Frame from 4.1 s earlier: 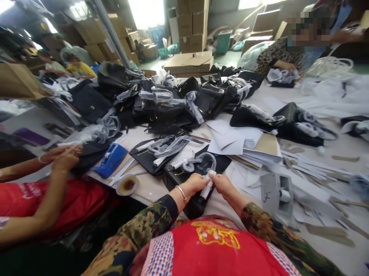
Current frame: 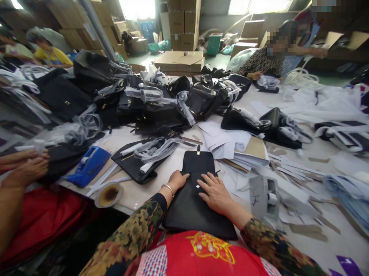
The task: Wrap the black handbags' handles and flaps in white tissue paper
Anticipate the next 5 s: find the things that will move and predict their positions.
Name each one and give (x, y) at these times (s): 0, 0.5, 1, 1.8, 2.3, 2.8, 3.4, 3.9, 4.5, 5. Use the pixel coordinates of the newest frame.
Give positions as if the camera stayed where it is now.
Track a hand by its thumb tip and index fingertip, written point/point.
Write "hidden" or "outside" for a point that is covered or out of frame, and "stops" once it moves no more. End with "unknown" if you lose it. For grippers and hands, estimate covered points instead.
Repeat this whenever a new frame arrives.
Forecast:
black flap handbag: (199, 195) (199, 194) (199, 203) (201, 194) (197, 193) (196, 196) (205, 188) stops
white tissue paper sheet: hidden hidden hidden hidden (231, 143) (232, 143) (239, 138) (239, 138) (228, 144) (229, 145)
left hand: (189, 175)/(182, 175) (198, 189)/(201, 185) (195, 191)/(198, 187) (199, 195)/(203, 183) (197, 201)/(199, 188) (213, 160)/(213, 156) (230, 148)/(229, 151) (231, 151)/(232, 153) (214, 149)/(215, 156) (213, 154)/(213, 154)
right hand: (202, 194)/(199, 182) (207, 166)/(207, 161) (212, 184)/(203, 183) (213, 159)/(211, 160) (230, 158)/(231, 158) (234, 149)/(231, 152) (233, 149)/(230, 147) (233, 149)/(231, 146) (234, 144)/(237, 147) (243, 146)/(246, 145)

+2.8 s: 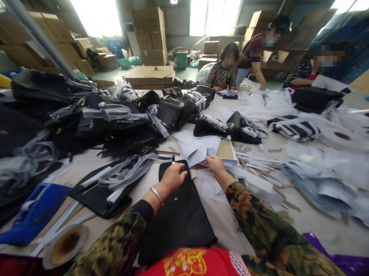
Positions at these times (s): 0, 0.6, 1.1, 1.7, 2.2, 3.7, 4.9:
black flap handbag: (176, 215) (184, 203) stops
white tissue paper sheet: (203, 151) (208, 145) (207, 145) (201, 152) (201, 153) (200, 150) (200, 150)
left hand: (186, 173)/(186, 168) (201, 157)/(202, 159) (203, 159)/(204, 161) (189, 159)/(192, 166) (189, 164)/(190, 164) (186, 157)/(189, 162) (186, 158)/(188, 163)
right hand: (205, 157)/(203, 160) (204, 157)/(202, 155) (204, 157)/(203, 154) (205, 152)/(208, 154) (213, 152)/(215, 151) (191, 164)/(190, 166) (190, 165)/(189, 167)

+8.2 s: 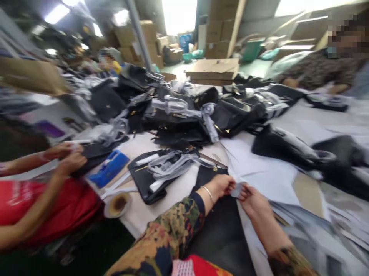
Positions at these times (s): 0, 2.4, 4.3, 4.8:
white tissue paper sheet: (262, 182) (264, 179) (281, 193) (225, 239)
right hand: (246, 183)/(249, 188) (240, 184)/(240, 187) unknown

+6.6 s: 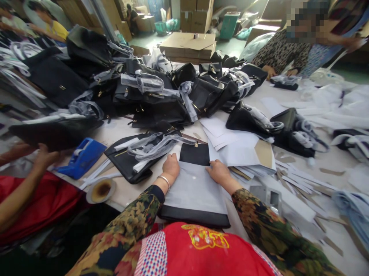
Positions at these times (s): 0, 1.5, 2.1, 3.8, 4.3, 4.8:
white tissue paper sheet: (194, 188) (195, 184) (197, 186) (202, 187) (198, 184) (198, 183)
left hand: (175, 160)/(176, 158) (204, 185)/(197, 166) (203, 197)/(199, 173) (206, 200)/(202, 175) (204, 198)/(199, 173) (203, 196)/(199, 172)
right hand: (207, 167)/(210, 164) (191, 186)/(187, 171) (202, 179)/(202, 170) unknown

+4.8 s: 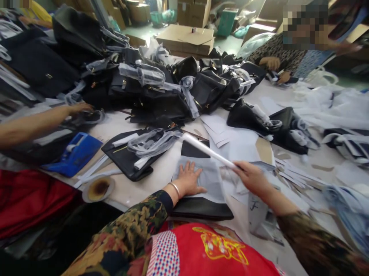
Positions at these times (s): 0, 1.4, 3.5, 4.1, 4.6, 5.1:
black flap handbag: (199, 186) (199, 186) (198, 189) (196, 185) (195, 185) (193, 182)
white tissue paper sheet: (201, 179) (196, 178) (200, 184) (200, 186) (198, 187) (197, 184)
white rolled paper stick: (210, 153) (195, 159) (198, 162) (198, 162) (197, 162) (195, 161)
left hand: (207, 192)/(201, 169) (196, 171)/(196, 158) (196, 173)/(195, 162) stops
right hand: (223, 166)/(220, 163) (200, 162)/(198, 160) (197, 143)/(198, 143) (196, 141)/(198, 132) (192, 143)/(191, 144) (184, 134)/(184, 131)

